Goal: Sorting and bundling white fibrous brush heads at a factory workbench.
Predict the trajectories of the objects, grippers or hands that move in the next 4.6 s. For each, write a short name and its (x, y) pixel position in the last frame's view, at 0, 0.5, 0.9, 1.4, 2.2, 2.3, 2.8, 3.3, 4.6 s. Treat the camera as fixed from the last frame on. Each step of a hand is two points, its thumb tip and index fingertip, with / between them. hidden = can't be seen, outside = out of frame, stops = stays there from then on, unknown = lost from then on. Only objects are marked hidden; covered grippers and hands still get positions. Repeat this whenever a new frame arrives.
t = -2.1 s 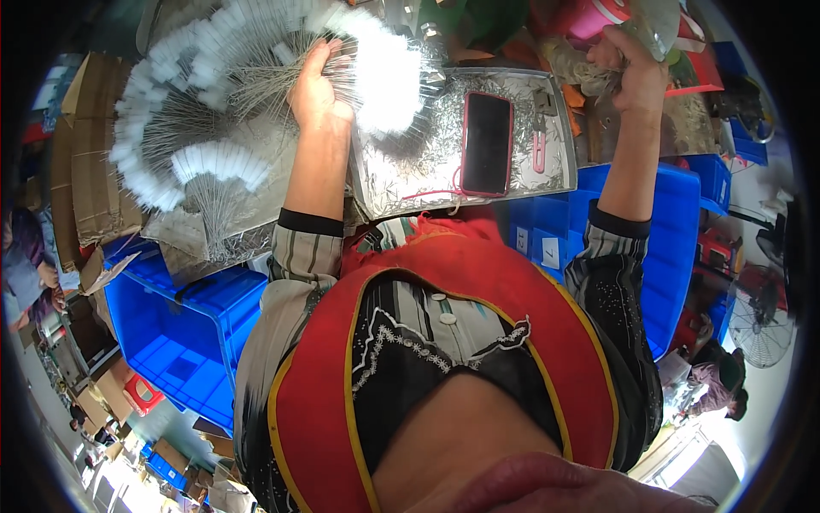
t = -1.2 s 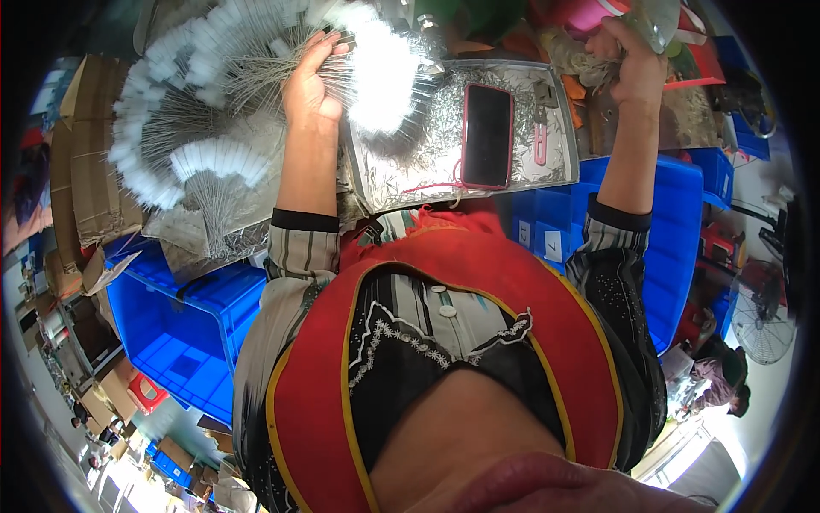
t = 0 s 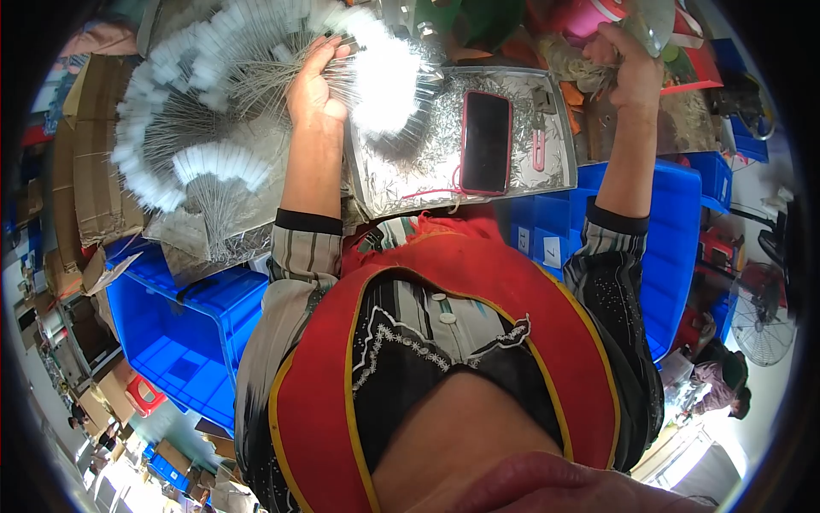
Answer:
left hand: (330, 46)/(325, 39) (333, 48)/(327, 39) (333, 49)/(327, 40) (331, 50)/(327, 41) (344, 58)/(349, 52) (339, 60)/(344, 50) (329, 58)/(328, 53) (331, 50)/(331, 47) (333, 51)/(332, 47)
right hand: (608, 26)/(607, 38) (602, 31)/(603, 40) (610, 23)/(616, 42) (605, 27)/(607, 41) (616, 20)/(614, 41) (617, 21)/(616, 42) (612, 24)/(614, 38) (613, 21)/(619, 39) (593, 39)/(592, 36)

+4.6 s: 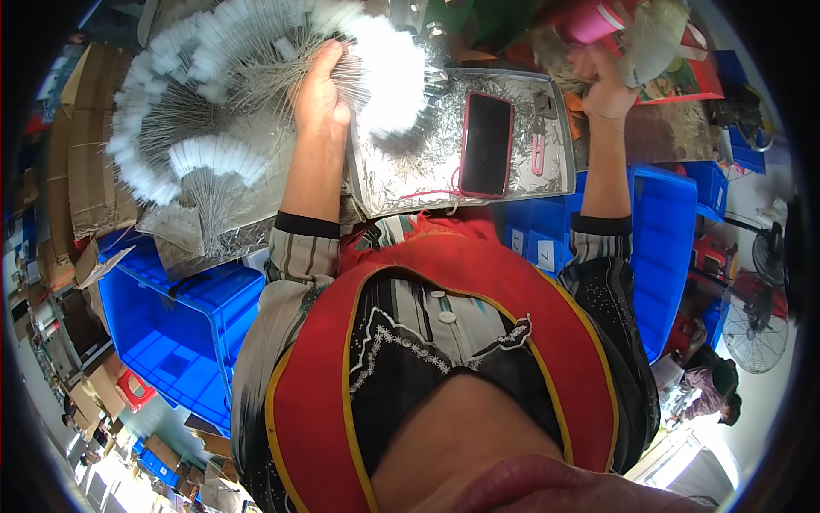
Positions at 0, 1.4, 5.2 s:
bunch of white wire-stemmed brushes: (359, 77) (364, 78) (391, 70)
left hand: (335, 48)/(334, 43) (359, 48)/(360, 31) (380, 40)/(381, 39)
right hand: (597, 46)/(597, 43) (607, 43)/(608, 53) (715, 388)/(731, 367)

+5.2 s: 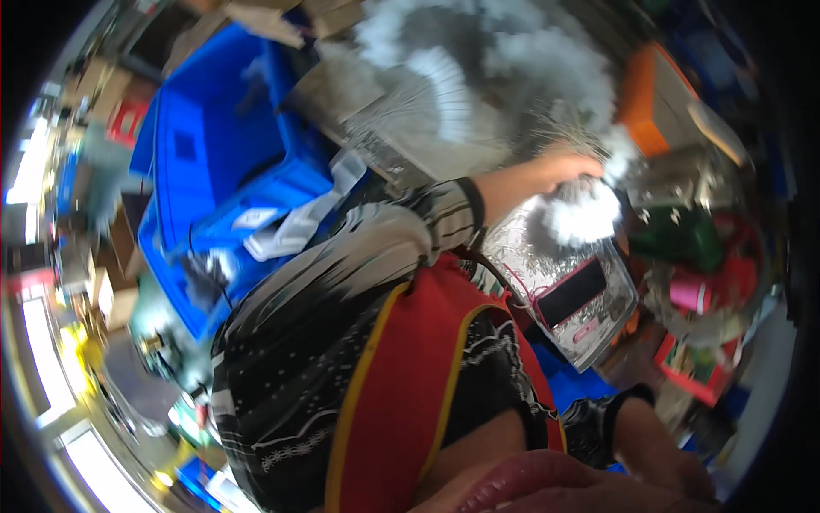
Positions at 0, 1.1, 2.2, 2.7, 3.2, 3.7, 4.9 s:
bunch of white wire-stemmed brushes: (579, 190) (575, 176) (566, 186) (572, 175) (574, 176) (574, 181) (571, 185)
machine handwheel with pink spool and wrapped handle: (702, 305) (702, 305) (698, 297) (698, 285) (698, 286) (698, 285) (693, 282)
left hand: (594, 169)/(595, 169) (587, 155)/(588, 145) (582, 170)/(581, 161) (588, 158)/(587, 159) stops
right hand: outside (596, 263)/(584, 265) (668, 302)/(671, 298) (679, 285)/(678, 289) (682, 277)/(681, 280) (683, 289)/(683, 291) (685, 290)/(685, 297)

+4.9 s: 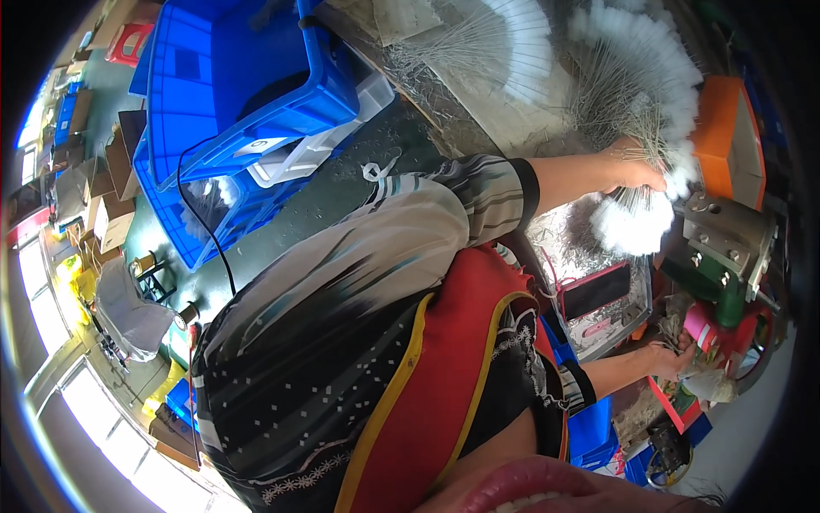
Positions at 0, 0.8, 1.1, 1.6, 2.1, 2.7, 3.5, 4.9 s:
bunch of white wire-stemmed brushes: (635, 195) (627, 185) (623, 176) (629, 178) (628, 177) (626, 175) (625, 171) (633, 181)
left hand: (662, 190)/(660, 179) (649, 179)/(651, 179) (643, 168)/(649, 154) (643, 165)/(655, 147) (642, 162)/(658, 144) (644, 161)/(651, 141) (644, 154)/(653, 137) (660, 170)/(656, 168)
right hand: (693, 341)/(691, 347) (682, 347)/(684, 331) (684, 339)/(683, 340) (688, 347)/(685, 345) (704, 360)/(692, 363) (700, 353)/(693, 357) (698, 351)/(689, 355) (697, 361)/(700, 351)

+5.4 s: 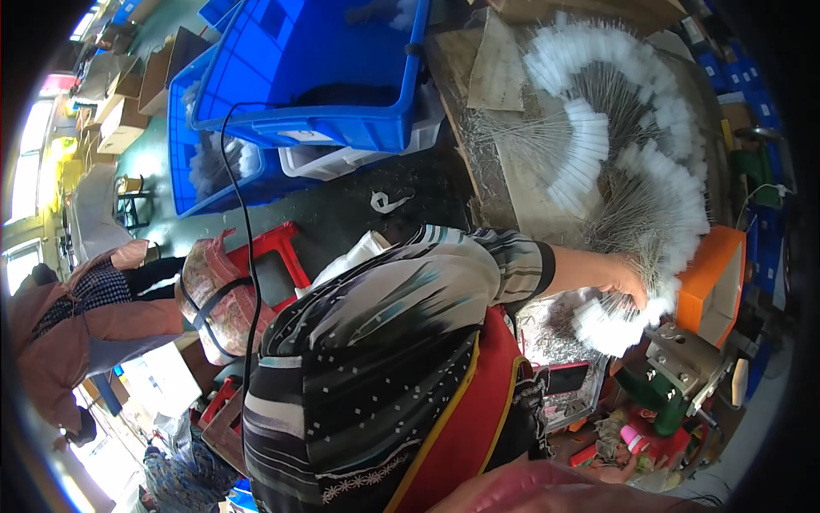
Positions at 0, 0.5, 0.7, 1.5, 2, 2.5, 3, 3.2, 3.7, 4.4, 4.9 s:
bunch of white wire-stemmed brushes: (621, 301) (610, 312) (604, 303) (602, 289) stops
machine handwheel with pink spool and wrapped handle: (642, 451) (635, 454) (639, 446) (630, 452) stops
left hand: (636, 306)/(636, 300) (634, 311)/(636, 304) (631, 307)/(633, 301) (622, 277)/(626, 272) (626, 278)/(629, 271) (626, 277)/(628, 271) (627, 271)/(627, 267) (627, 272)/(627, 267) (629, 268)/(628, 264) stops
right hand: (678, 388)/(679, 378) (674, 395)/(675, 385) (657, 412)/(659, 403) (631, 450)/(623, 452) (628, 458)/(619, 457) (628, 450)/(621, 448) (627, 453)/(618, 452) (635, 454)/(625, 454) (623, 450)/(616, 449) (625, 439)/(616, 439) (630, 446)/(621, 446)

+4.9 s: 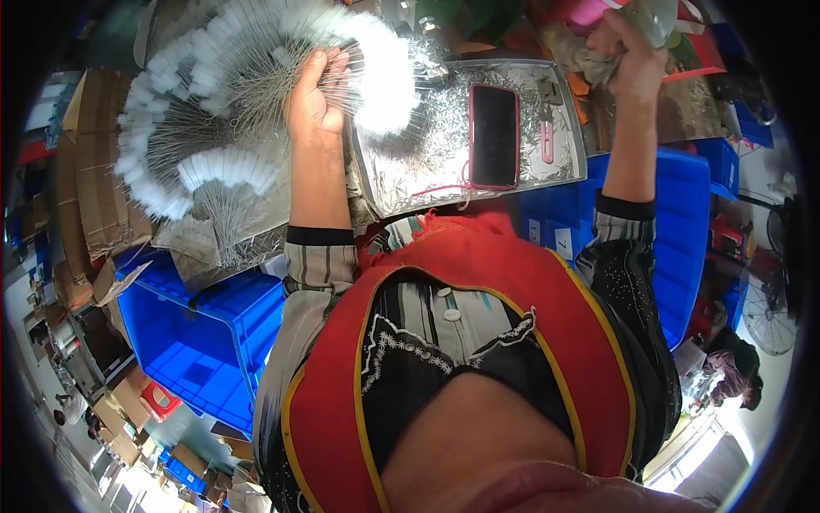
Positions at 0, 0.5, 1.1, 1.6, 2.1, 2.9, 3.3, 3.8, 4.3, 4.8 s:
right hand: (607, 18)/(605, 33) (612, 12)/(617, 33) (623, 7)/(624, 24) (584, 33)/(585, 41) (602, 17)/(607, 36) (602, 21)/(601, 37) (610, 9)/(615, 31) (610, 16)/(614, 34) (596, 28)/(592, 37) (609, 15)/(613, 34)

